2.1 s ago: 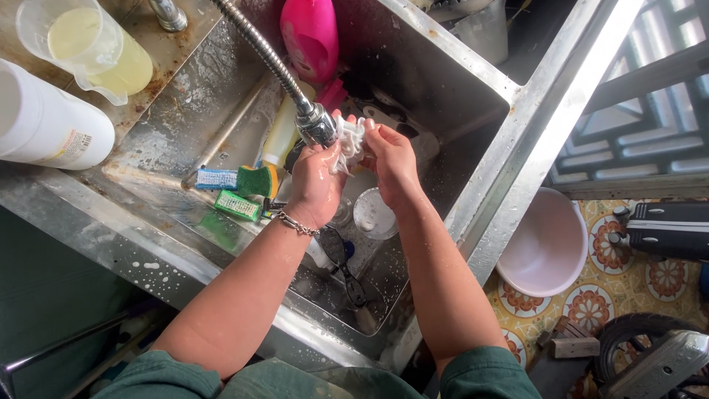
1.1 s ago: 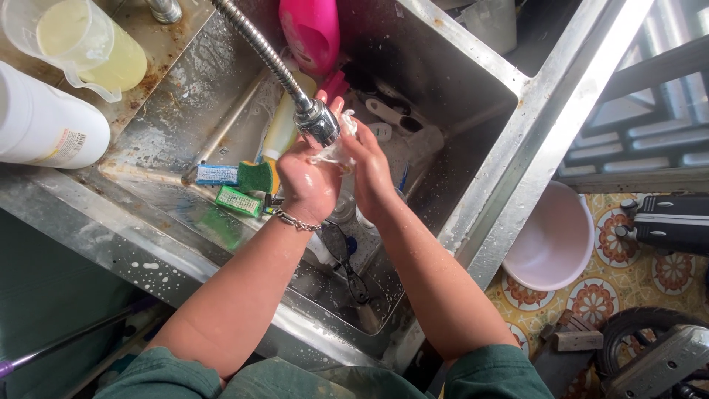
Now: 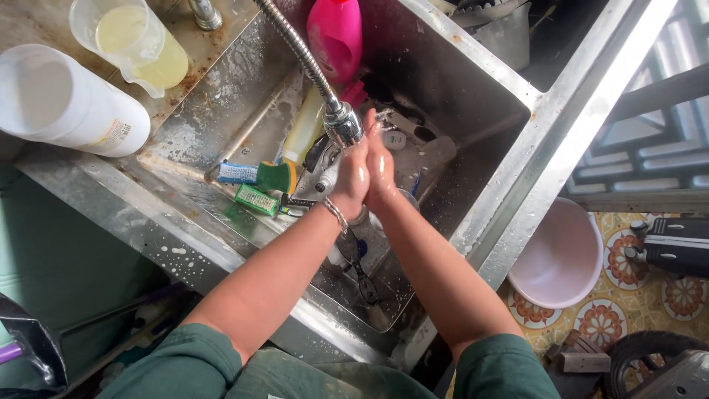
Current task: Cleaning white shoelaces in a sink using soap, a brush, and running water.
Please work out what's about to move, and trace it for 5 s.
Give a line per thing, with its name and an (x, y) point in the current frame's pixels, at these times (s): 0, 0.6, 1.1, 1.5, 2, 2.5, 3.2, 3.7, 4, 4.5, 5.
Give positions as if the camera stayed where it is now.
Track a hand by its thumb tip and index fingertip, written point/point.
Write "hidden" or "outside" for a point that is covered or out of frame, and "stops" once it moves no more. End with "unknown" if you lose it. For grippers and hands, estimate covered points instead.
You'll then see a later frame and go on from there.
white shoelaces: (377, 120) (365, 134) (355, 146) (361, 151) (356, 139) (392, 147) (386, 139) (383, 146) (374, 153) (364, 156) (306, 133)
left hand: (369, 134)/(379, 131) (345, 115)/(330, 113) (303, 120)/(324, 119) (326, 123)/(350, 130) (319, 115)/(354, 123) (346, 130)/(365, 109) (381, 139)/(370, 129) (346, 135)/(357, 129) (345, 139)/(355, 130) (343, 136)/(354, 127) (303, 110)/(296, 115)
right hand: (371, 128)/(369, 115) (358, 141)/(348, 128) (356, 136)/(355, 126) (372, 103)/(352, 121) (367, 126)/(352, 139) (438, 132)/(392, 113) (383, 148)/(391, 120) (417, 123)/(393, 149) (406, 125)/(384, 151) (388, 132)/(379, 136) (366, 133)/(363, 128)

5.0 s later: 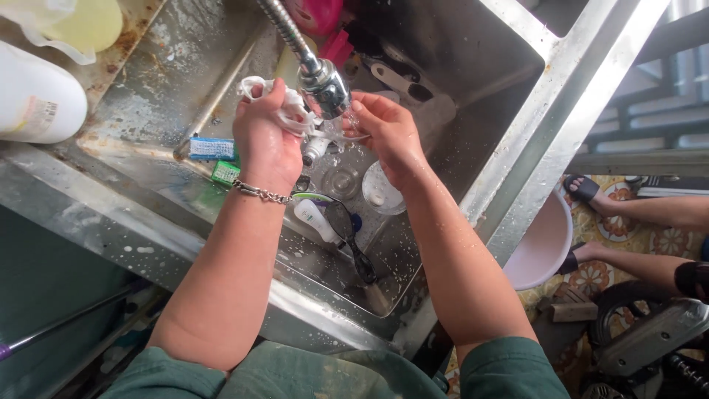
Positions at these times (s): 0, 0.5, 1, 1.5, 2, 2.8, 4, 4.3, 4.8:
white shoelaces: (284, 109) (203, 107) (219, 89) (244, 75) (272, 173) (311, 216) (373, 225) (375, 231) (351, 239)
black scrub brush: (342, 227) (342, 227) (342, 227) (342, 227) (326, 212) (387, 198) (360, 272) (357, 279) (381, 250)
left hand: (276, 81)/(269, 87) (202, 89)/(193, 99) (202, 79)/(195, 88) (220, 58)/(221, 57) (290, 185)/(280, 150) (321, 243)/(324, 189) (354, 286)/(365, 224) (343, 290)/(369, 226) (343, 264)/(367, 207)
right hand: (354, 105)/(349, 98) (217, 0)/outside outside (317, 193)/(326, 198) (340, 239)/(345, 211) (402, 202)/(402, 190) (383, 275)/(389, 266) (380, 280)/(386, 271) (391, 265)/(393, 245)

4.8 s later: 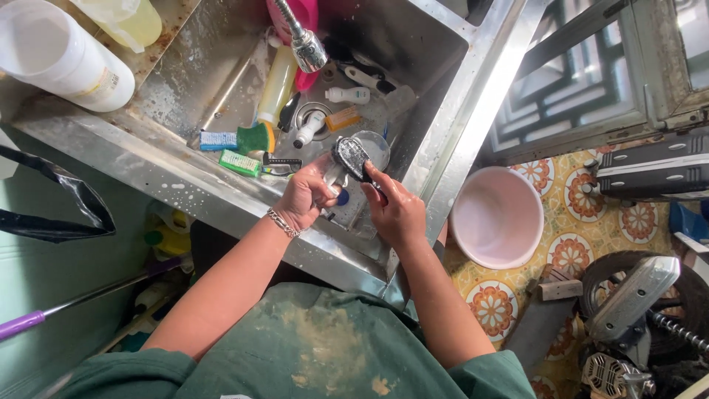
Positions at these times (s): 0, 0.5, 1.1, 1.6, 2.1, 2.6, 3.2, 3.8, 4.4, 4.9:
white shoelaces: (335, 177) (332, 179) (332, 176) (328, 174) (329, 164) (300, 164) (293, 163) (321, 161) (325, 162) (301, 201)
black scrub brush: (354, 160) (361, 160) (372, 166) (354, 163) (383, 176) (413, 176) (406, 177) (337, 185) (316, 192) (331, 168)
left hand: (330, 195)/(345, 153) (335, 190)/(344, 151) (336, 190)/(342, 153) (346, 191)/(350, 151) (340, 188)/(339, 162) (312, 168)/(308, 150) (300, 176)/(299, 156) (290, 147)/(329, 156) (269, 148)/(323, 164) (265, 151)/(329, 160)
right hand: (366, 187)/(366, 171) (366, 186)/(366, 164) (372, 193)/(374, 170) (368, 187)/(371, 168) (384, 207)/(386, 180) (407, 215)/(413, 183) (403, 217)/(410, 187) (353, 208)/(356, 191) (346, 208)/(346, 203) (359, 192)/(360, 189)

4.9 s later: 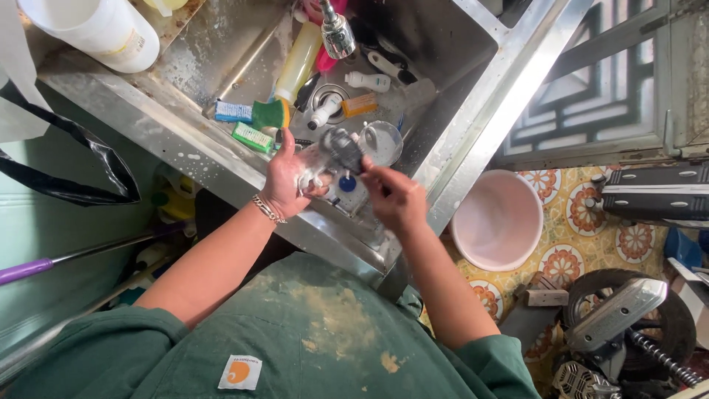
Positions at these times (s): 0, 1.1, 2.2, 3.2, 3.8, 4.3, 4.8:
white shoelaces: (310, 180) (322, 166) (319, 180) (322, 179) (315, 176) (320, 184) (316, 172)
black scrub brush: (345, 152) (348, 166) (351, 155) (374, 152) (342, 177) (349, 158) (341, 162)
left hand: (280, 126)/(342, 142) (265, 133)/(339, 150) (281, 133)/(343, 161) (268, 130)/(348, 157) (269, 130)/(349, 158) (268, 131)/(349, 156) (258, 131)/(343, 149)
right hand: (367, 178)/(369, 175) (371, 184)/(370, 183) (369, 174)/(371, 170) (384, 161)/(388, 156) (365, 177)/(371, 175) (372, 167)/(374, 165) (368, 167)/(373, 165)

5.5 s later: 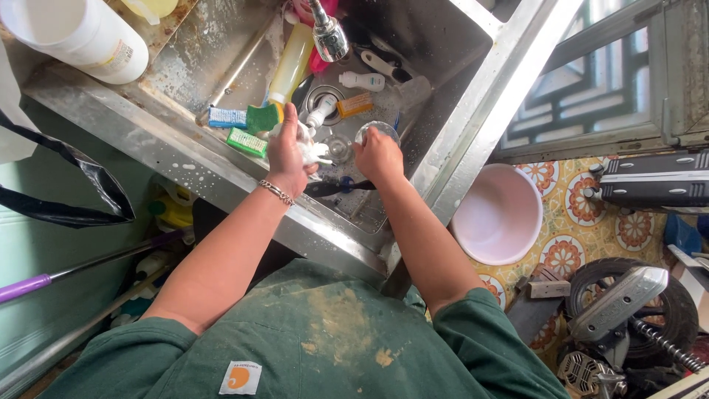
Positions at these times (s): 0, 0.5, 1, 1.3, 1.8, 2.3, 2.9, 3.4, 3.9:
white shoelaces: (306, 145) (308, 122) (314, 119) (330, 132) (345, 150) (340, 168) (340, 168) (346, 145) (347, 144)
white brush with grey handle: hidden (362, 136) (392, 125) (378, 153) (348, 159) (370, 147) (371, 151) (354, 159) (340, 168)
left hand: (285, 100)/(301, 136) (326, 134)/(313, 105) (327, 111)/(334, 125) (320, 113)/(345, 138) (346, 157)/(353, 163) (341, 139)/(348, 153) (342, 144)/(347, 159) (336, 145)/(339, 158) (340, 141)/(347, 148)
right hand: (353, 149)/(366, 147) (362, 144)/(370, 129) (409, 149)/(425, 150) (397, 182)/(392, 149) (354, 170)/(359, 159) (363, 158)/(366, 149) (367, 160)/(368, 152) (354, 173)/(359, 165) (351, 170)/(360, 164)

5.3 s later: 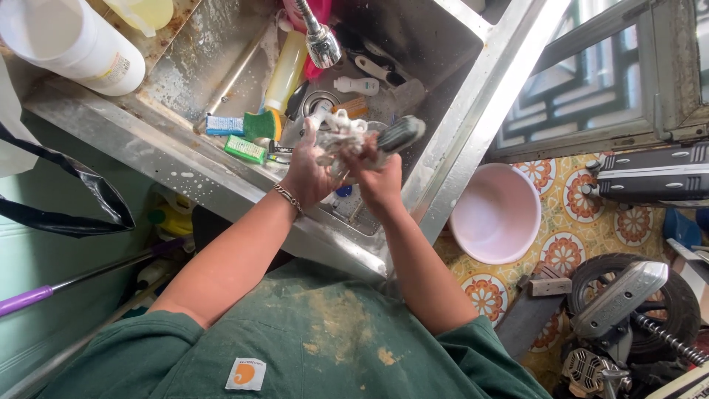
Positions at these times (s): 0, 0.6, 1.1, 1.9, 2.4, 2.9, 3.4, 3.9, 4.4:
white shoelaces: (337, 131) (328, 155) (311, 135) (327, 143) (326, 157) (337, 148) (342, 145) (342, 169) (344, 161)
white brush with grey handle: (397, 135) (401, 79) (387, 109) (370, 147) (364, 154) (345, 160) (343, 157) (370, 146) (340, 177)
left hand: (316, 107)/(355, 128) (328, 141)/(329, 121) (321, 145)/(303, 110) (328, 136)/(324, 126) (326, 129)/(331, 150) (353, 164)/(367, 157) (344, 168)/(361, 166) (349, 180)/(349, 176) (346, 175)/(352, 174)
right hand: (343, 150)/(358, 158) (402, 108)/(478, 45) (369, 153)/(371, 152) (374, 173)/(373, 140) (366, 168)/(366, 149) (349, 167)/(356, 164) (352, 164)/(359, 158) (368, 153)/(375, 150) (353, 173)/(358, 171)

